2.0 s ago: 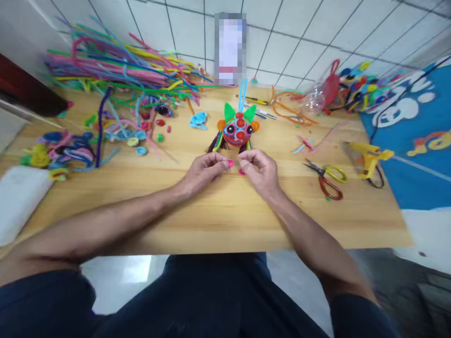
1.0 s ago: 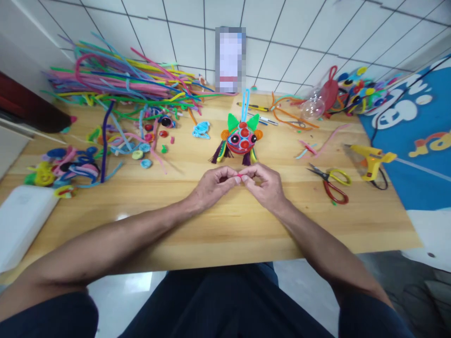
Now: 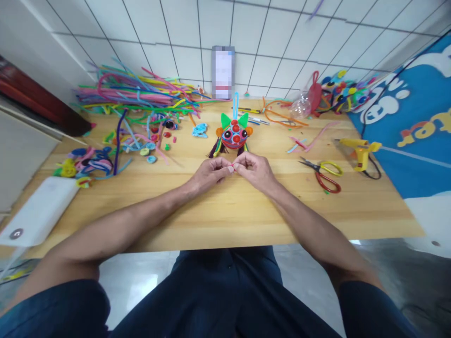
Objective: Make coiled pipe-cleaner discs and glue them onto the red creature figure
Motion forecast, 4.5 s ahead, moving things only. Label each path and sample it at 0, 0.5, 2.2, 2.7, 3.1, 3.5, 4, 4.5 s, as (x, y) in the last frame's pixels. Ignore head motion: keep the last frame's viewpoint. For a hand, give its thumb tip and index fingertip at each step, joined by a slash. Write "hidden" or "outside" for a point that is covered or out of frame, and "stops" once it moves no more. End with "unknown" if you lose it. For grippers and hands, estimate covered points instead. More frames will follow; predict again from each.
yellow hot glue gun: (360, 149) (360, 149) (360, 117) (287, 143) (277, 150) stops
right hand: (233, 167)/(234, 168) (284, 134)/(275, 139) (332, 125)/(339, 127) (270, 150)/(276, 140) (268, 156)/(266, 144) (268, 157)/(264, 145) stops

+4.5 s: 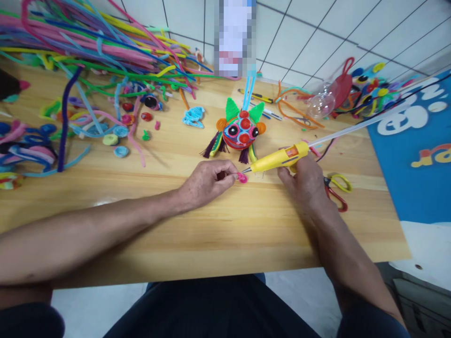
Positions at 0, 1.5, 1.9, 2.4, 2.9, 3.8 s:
yellow hot glue gun: (286, 157) (286, 158) (285, 158) (283, 159) (285, 158) (301, 153)
right hand: (279, 166)/(277, 153) (282, 166)/(280, 163) (283, 167)/(281, 163) (279, 167)/(275, 156) (281, 167)/(277, 159) (283, 162)/(287, 155)

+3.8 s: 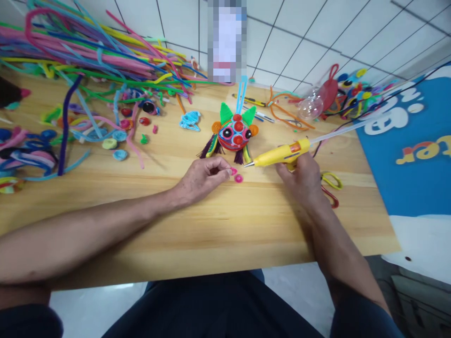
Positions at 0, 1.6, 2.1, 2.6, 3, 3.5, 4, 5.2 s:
yellow hot glue gun: (288, 152) (365, 162) stops

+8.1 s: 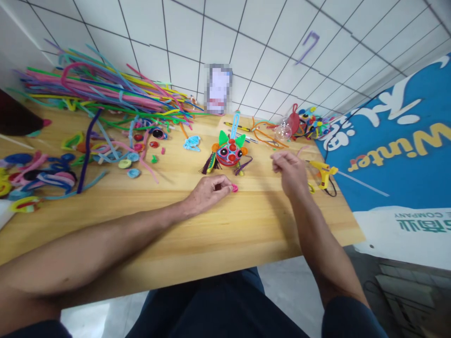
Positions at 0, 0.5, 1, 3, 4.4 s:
pink coiled pipe-cleaner disc: (234, 187) (235, 187) (235, 189) (289, 187) (232, 183)
left hand: (233, 187)/(231, 193) (234, 188)/(233, 192) (235, 188)/(233, 192) (294, 192)/(286, 194) (236, 186)/(232, 188)
right hand: (274, 156)/(274, 159) (381, 152)/(387, 159) outside (241, 213)/(238, 196) (233, 186)/(236, 191)

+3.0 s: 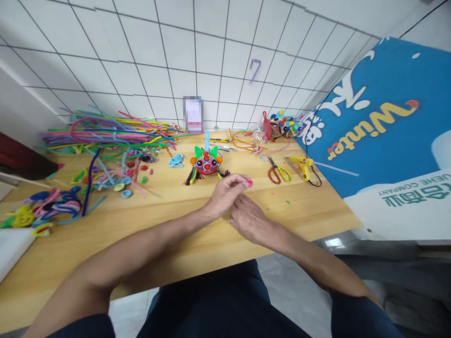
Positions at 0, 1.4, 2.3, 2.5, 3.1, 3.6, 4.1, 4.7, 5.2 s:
pink coiled pipe-cleaner disc: (249, 182) (209, 189) stops
left hand: (253, 185)/(249, 189) (210, 190)/(210, 193) (211, 191)/(212, 194) (212, 191)/(213, 194) (211, 192)/(213, 193) (210, 191)/(211, 193) (211, 191)/(212, 193) (211, 190)/(212, 192) (209, 187)/(210, 191)
right hand: (222, 214)/(218, 199) (210, 191)/(214, 195) stops

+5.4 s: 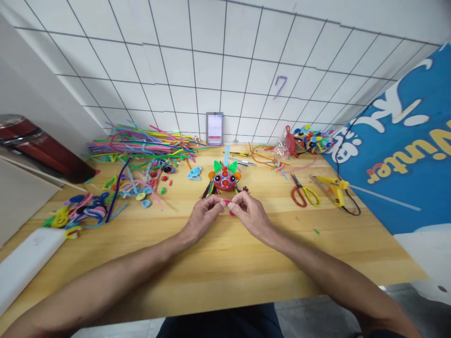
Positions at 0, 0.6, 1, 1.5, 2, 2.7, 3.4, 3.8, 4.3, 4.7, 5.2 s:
pink coiled pipe-cleaner disc: (227, 202) (229, 208) stops
left hand: (227, 203)/(223, 210) (230, 208)/(230, 213) (231, 210)/(232, 213) stops
right hand: (229, 204)/(232, 207) (232, 210)/(233, 214) (233, 210)/(233, 216) (234, 211)/(234, 216) (234, 211)/(234, 216) (234, 211)/(234, 216) (234, 210)/(234, 216) (234, 211)/(234, 216) (233, 210)/(234, 213) stops

